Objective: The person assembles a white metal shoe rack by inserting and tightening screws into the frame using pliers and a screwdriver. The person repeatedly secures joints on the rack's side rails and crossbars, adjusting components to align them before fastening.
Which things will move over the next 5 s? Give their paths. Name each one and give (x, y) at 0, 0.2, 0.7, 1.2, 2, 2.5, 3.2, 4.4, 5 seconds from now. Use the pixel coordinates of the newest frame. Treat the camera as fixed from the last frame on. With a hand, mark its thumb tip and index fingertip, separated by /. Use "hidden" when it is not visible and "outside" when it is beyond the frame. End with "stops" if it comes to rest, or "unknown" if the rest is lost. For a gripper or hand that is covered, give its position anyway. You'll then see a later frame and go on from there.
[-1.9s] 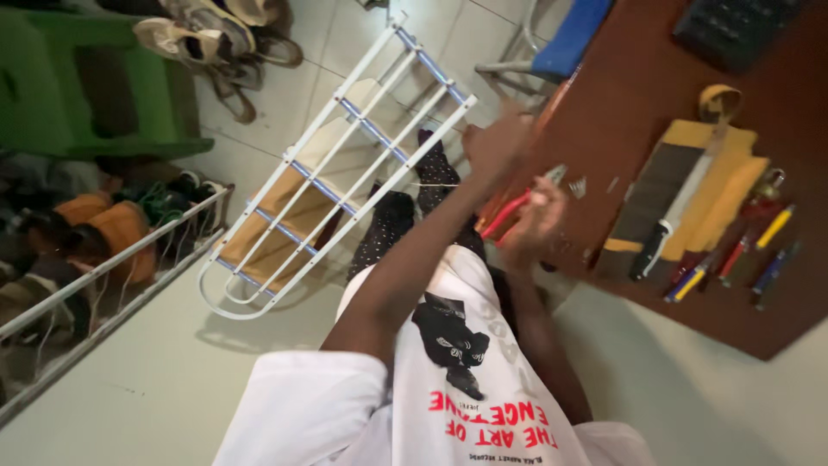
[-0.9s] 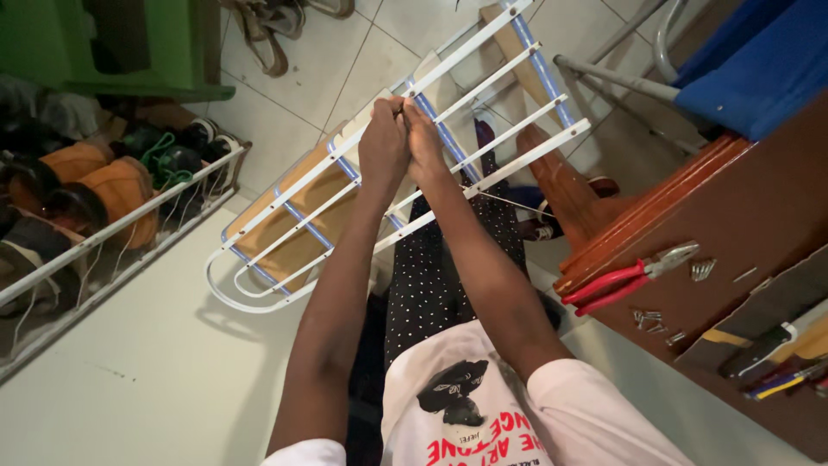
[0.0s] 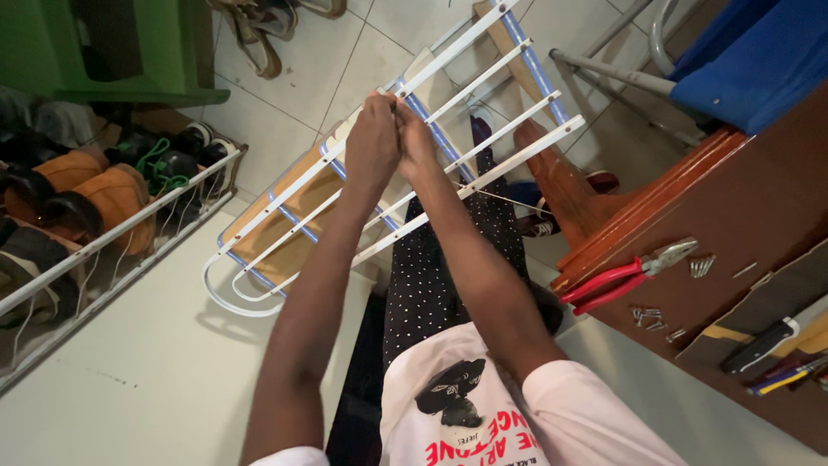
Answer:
left hand: (393, 115)/(388, 103) (388, 117)/(382, 100) (392, 105)/(382, 116) (379, 114)/(368, 109) (375, 129)/(369, 118) (378, 121)/(367, 121) (381, 128)/(370, 121) (384, 116)/(372, 129) (380, 127)/(373, 127)
right hand: (400, 100)/(380, 95) (401, 97)/(386, 90) (397, 99)/(378, 93) (394, 105)/(371, 91) (386, 109)/(370, 105) (387, 113)/(369, 103) (389, 110)/(371, 104) (393, 112)/(376, 112) (392, 103)/(373, 115)

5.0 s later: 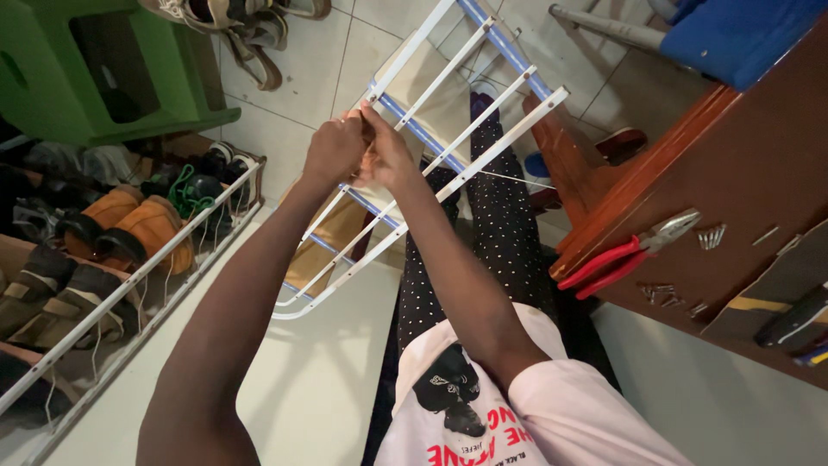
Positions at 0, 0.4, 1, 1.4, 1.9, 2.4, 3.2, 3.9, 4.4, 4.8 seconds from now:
white metal shoe rack: (386, 158) (389, 159) (389, 158) (394, 157) (393, 156) (391, 152) (428, 165) (428, 165) (428, 165) (397, 151)
small black-handled screwdriver: hidden (370, 137) (404, 163) (407, 162) (410, 162) (404, 165) (582, 211) (800, 268) (809, 255) hidden
left hand: (358, 128)/(352, 129) (339, 108)/(328, 93) (368, 113)/(362, 113) (370, 115)/(365, 106) (375, 105)/(365, 105) (362, 99)/(355, 113) (528, 232)/(522, 228) (658, 241)/(652, 218) (600, 216)/(599, 205) (534, 128)/(515, 119)
right hand: (366, 101)/(349, 116) (366, 113)/(366, 128) (400, 140)/(398, 148) (404, 139)/(400, 149) (407, 142)/(403, 150) (412, 144)/(403, 148) (533, 246)/(536, 243) (780, 266)/(775, 271) (797, 260)/(781, 256) (701, 296)/(684, 292)

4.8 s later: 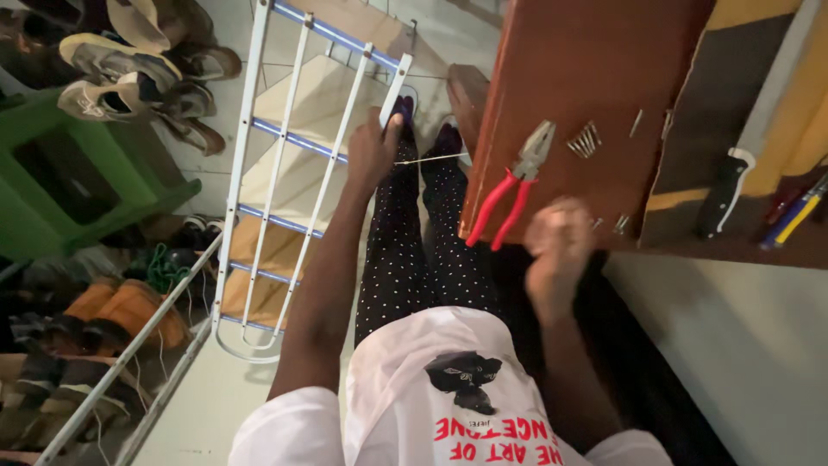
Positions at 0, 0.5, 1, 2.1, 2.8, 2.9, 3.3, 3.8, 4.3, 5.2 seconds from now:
white metal shoe rack: (298, 179) (295, 174) (296, 190) (291, 186) (305, 163) (309, 165) (323, 167) (323, 166) (325, 176) (339, 179)
left hand: (397, 117)/(383, 115) (391, 117)/(379, 127) (408, 127)/(393, 130) (385, 132)/(381, 124) (395, 116)/(391, 119) (405, 119)/(395, 125) (404, 121)/(394, 122) (401, 127)/(394, 121) (411, 118)/(398, 107) (401, 118)/(393, 99)
right hand: (558, 213)/(551, 216) (472, 234)/(468, 261) (472, 182)/(474, 180) (410, 176)/(408, 179) (419, 96)/(408, 100) (418, 100)/(406, 101) (415, 102)/(403, 98) (414, 103)/(403, 98) (409, 119)/(399, 111) (408, 106)/(394, 95)

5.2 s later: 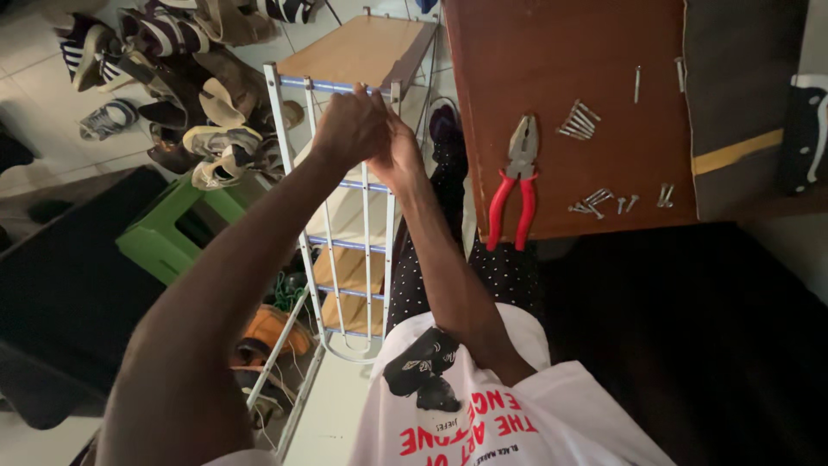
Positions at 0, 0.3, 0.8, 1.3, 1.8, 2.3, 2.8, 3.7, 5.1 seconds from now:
white metal shoe rack: (347, 194) (346, 191) (345, 190) (345, 183) (345, 183) (345, 183) (348, 190) (356, 196) (327, 289)
small black-handled screwdriver: hidden hidden hidden (613, 21) outside stops
kitchen knife with black and white handle: (807, 88) (807, 88) (807, 88) outside (803, 153) (374, 172) (370, 170) (370, 165) (345, 172)
left hand: (379, 122)/(367, 106) (389, 124)/(377, 123) (380, 126)/(372, 125) (588, 50)/(594, 14) (484, 69)/(490, 61) (364, 238)/(356, 240) (360, 236)/(343, 241) (361, 227)/(343, 221) (380, 163)/(351, 159)
right hand: (389, 106)/(371, 100) (389, 104)/(374, 99) (382, 108)/(371, 112) (787, 150)/outside (687, 223)/(699, 184) (396, 175)/(379, 175) (394, 151)/(386, 155) (399, 144)/(388, 150) (477, 194)/(481, 164)

